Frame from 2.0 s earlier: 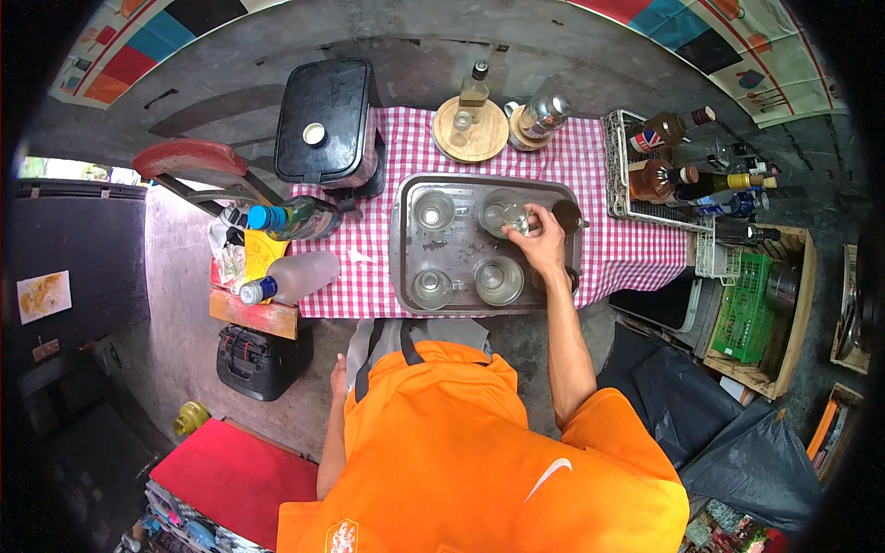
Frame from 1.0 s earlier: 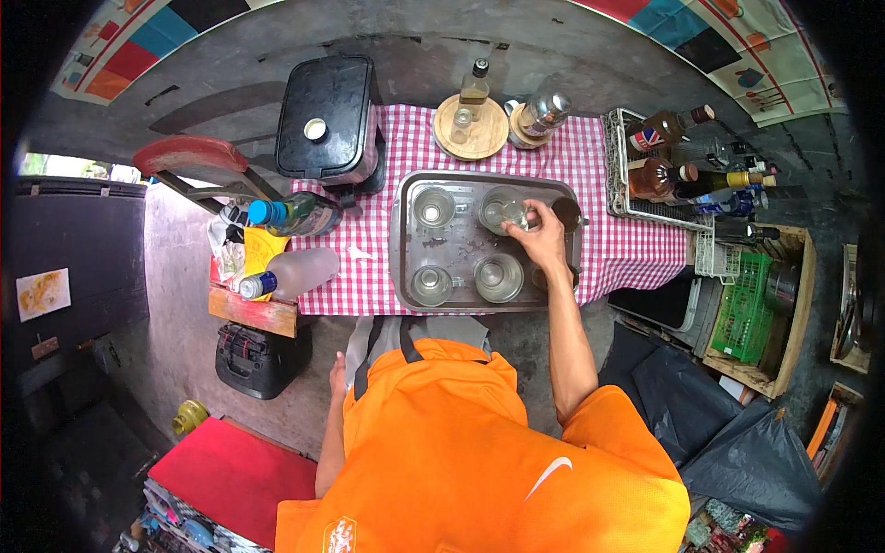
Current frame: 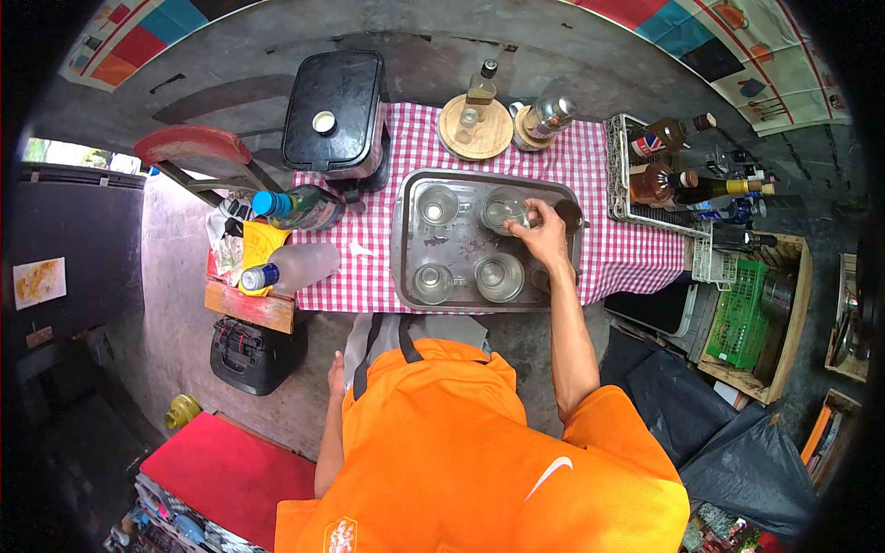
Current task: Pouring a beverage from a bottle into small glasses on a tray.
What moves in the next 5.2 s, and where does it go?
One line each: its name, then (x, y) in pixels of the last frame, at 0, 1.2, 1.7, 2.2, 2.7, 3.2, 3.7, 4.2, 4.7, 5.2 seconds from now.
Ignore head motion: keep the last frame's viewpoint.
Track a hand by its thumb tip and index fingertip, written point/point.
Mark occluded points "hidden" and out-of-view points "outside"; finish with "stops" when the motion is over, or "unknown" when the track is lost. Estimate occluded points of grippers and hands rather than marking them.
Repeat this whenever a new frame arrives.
small clear shot glass: (519, 213) (514, 210) (517, 211) (515, 209) (516, 209) (515, 208) (521, 205) (525, 202) (528, 207) (533, 228)
left hand: (337, 350)/(342, 358) (336, 352)/(344, 358) (337, 349)/(341, 357) (335, 352)/(341, 357) (336, 350)/(339, 356) (338, 352)/(344, 357) (340, 354)/(350, 358) (340, 356)/(347, 358) (339, 356)/(346, 360) (318, 355)/(336, 358)
right hand: (507, 225)/(527, 204) (505, 223)/(524, 203) (505, 223)/(524, 203) (504, 222)/(523, 202) (505, 222)/(524, 201) (504, 222)/(524, 202) (514, 216)/(531, 198) (516, 214)/(532, 197) (522, 222)/(538, 203) (525, 239)/(543, 228)

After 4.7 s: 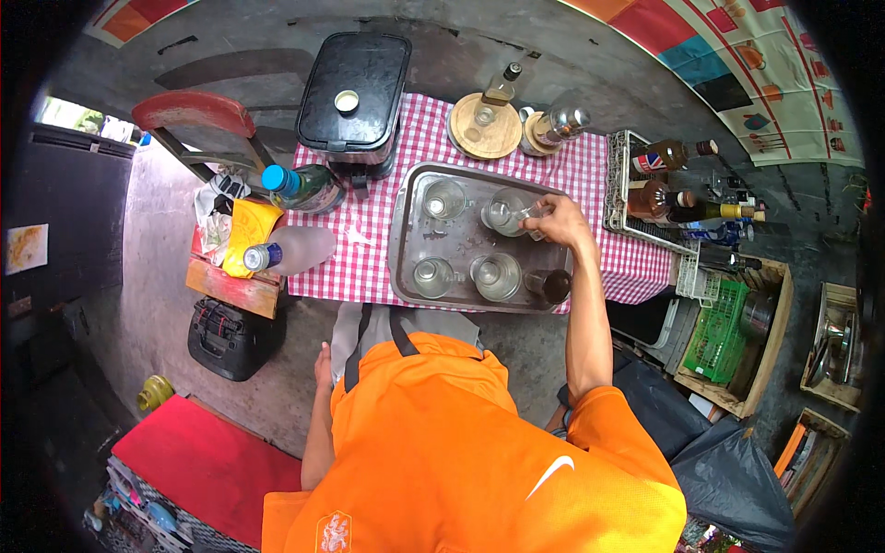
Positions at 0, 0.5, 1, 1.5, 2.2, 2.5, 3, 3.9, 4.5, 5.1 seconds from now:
small clear shot glass: (532, 212) (535, 232) (395, 262) (374, 262) (361, 256) stops
left hand: (323, 341)/(328, 345) (302, 338)/(319, 343) (266, 325)/(278, 337) (252, 252)/(266, 261) (259, 427)/(323, 356) (302, 483)/(342, 417) (278, 331)/(321, 299) (213, 264)/(278, 287) (152, 246)/(199, 229) (197, 272)/(230, 266)
right hand: (526, 226)/(542, 208) (526, 242)/(544, 233) (388, 268)/(413, 250) (365, 270)/(396, 255) (312, 377)/(367, 325) (425, 365)/(415, 316) (290, 376)/(270, 325) (275, 326)/(295, 293) (295, 251)/(354, 220) (300, 247)/(335, 218)

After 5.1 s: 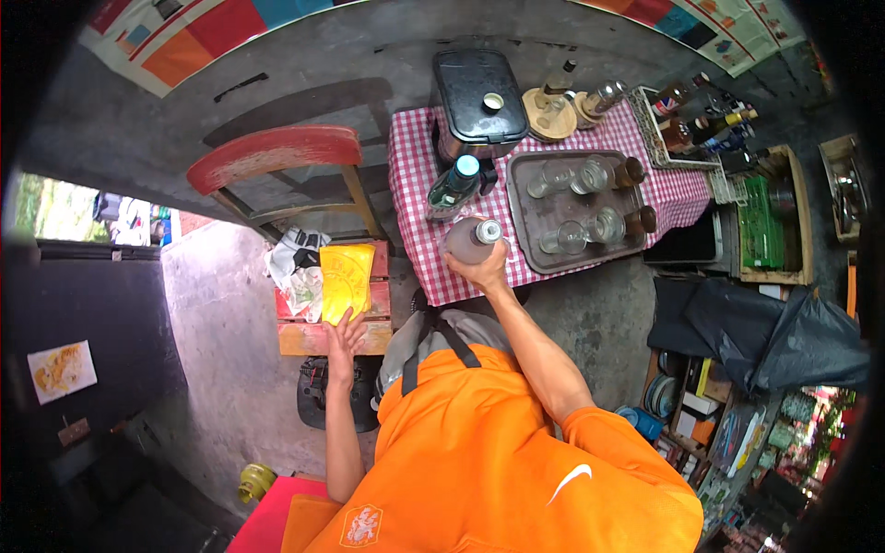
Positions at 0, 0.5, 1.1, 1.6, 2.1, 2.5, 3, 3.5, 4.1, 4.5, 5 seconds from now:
frosted bottle with blue neck label: (472, 241) (482, 240) (546, 291) (542, 300) (545, 299) (548, 302) stops
left hand: (325, 322)/(352, 309) (368, 391)/(375, 392) (383, 386)/(393, 389) (383, 360)/(393, 368) (384, 364)/(392, 369) (384, 352)/(392, 360) stops
right hand: (447, 254)/(474, 218) (456, 255)/(482, 219) (531, 315)/(544, 273) (532, 316)/(543, 288) (537, 313)/(544, 286) (540, 315)/(545, 289) (540, 316)/(545, 293) stops

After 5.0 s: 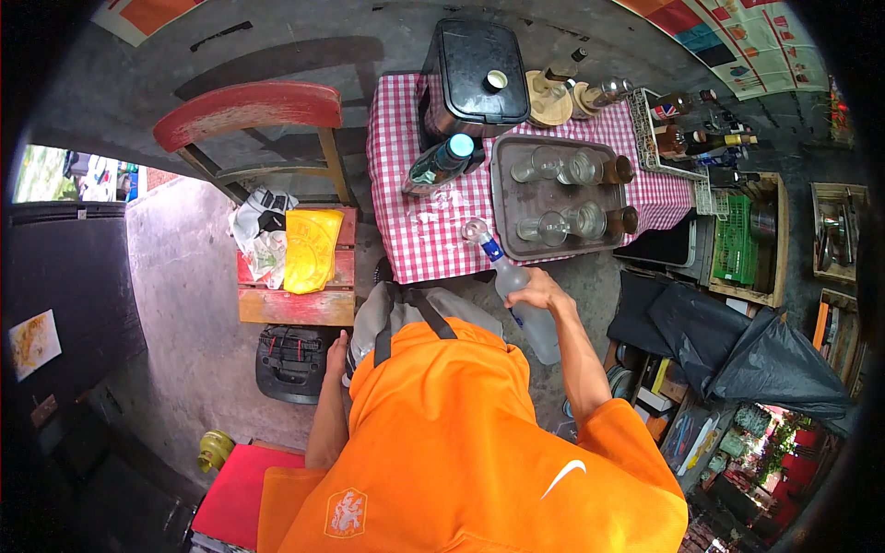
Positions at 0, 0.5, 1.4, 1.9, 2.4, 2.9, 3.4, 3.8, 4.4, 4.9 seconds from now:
frosted bottle with blue neck label: (520, 294) (520, 295) (522, 295) (522, 295) (524, 295) (524, 294) (524, 294) (521, 295) (520, 294) (486, 271)
right hand: (512, 303)/(515, 286) (513, 302)/(515, 285) (514, 303)/(517, 283) (514, 304)/(516, 284) (516, 304)/(517, 285) (517, 304)/(518, 286) (517, 304)/(517, 285) (516, 306)/(516, 287) (513, 308)/(512, 284) (478, 300)/(489, 258)

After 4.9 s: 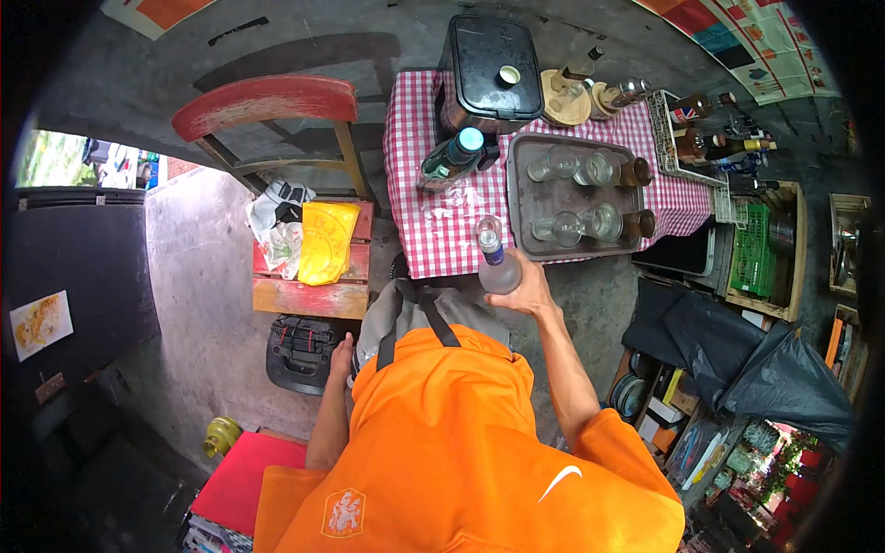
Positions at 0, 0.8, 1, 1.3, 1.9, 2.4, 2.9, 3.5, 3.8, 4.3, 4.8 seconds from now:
small clear shot glass: (489, 225) (489, 225) (489, 225) (489, 225) (488, 230) (489, 230) (591, 220) (620, 189) (610, 179) stops
frosted bottle with blue neck label: (498, 268) (459, 210) stops
left hand: (349, 332)/(357, 341) (352, 342)/(360, 347) (350, 340)/(357, 346) (348, 329)/(356, 336) (340, 316)/(346, 323) (328, 312)/(335, 315) (379, 335)/(388, 341) (420, 349)/(425, 348) (402, 347)/(408, 345) (418, 323)/(417, 325) (415, 330)/(416, 329)
right hand: (489, 298)/(502, 256) (431, 226)/(466, 187) (426, 228)/(469, 189) (441, 244)/(488, 198) (472, 245)/(501, 223) (478, 238)/(495, 220) (574, 235)/(587, 208) (606, 200)/(615, 180) (596, 191)/(605, 171) stops

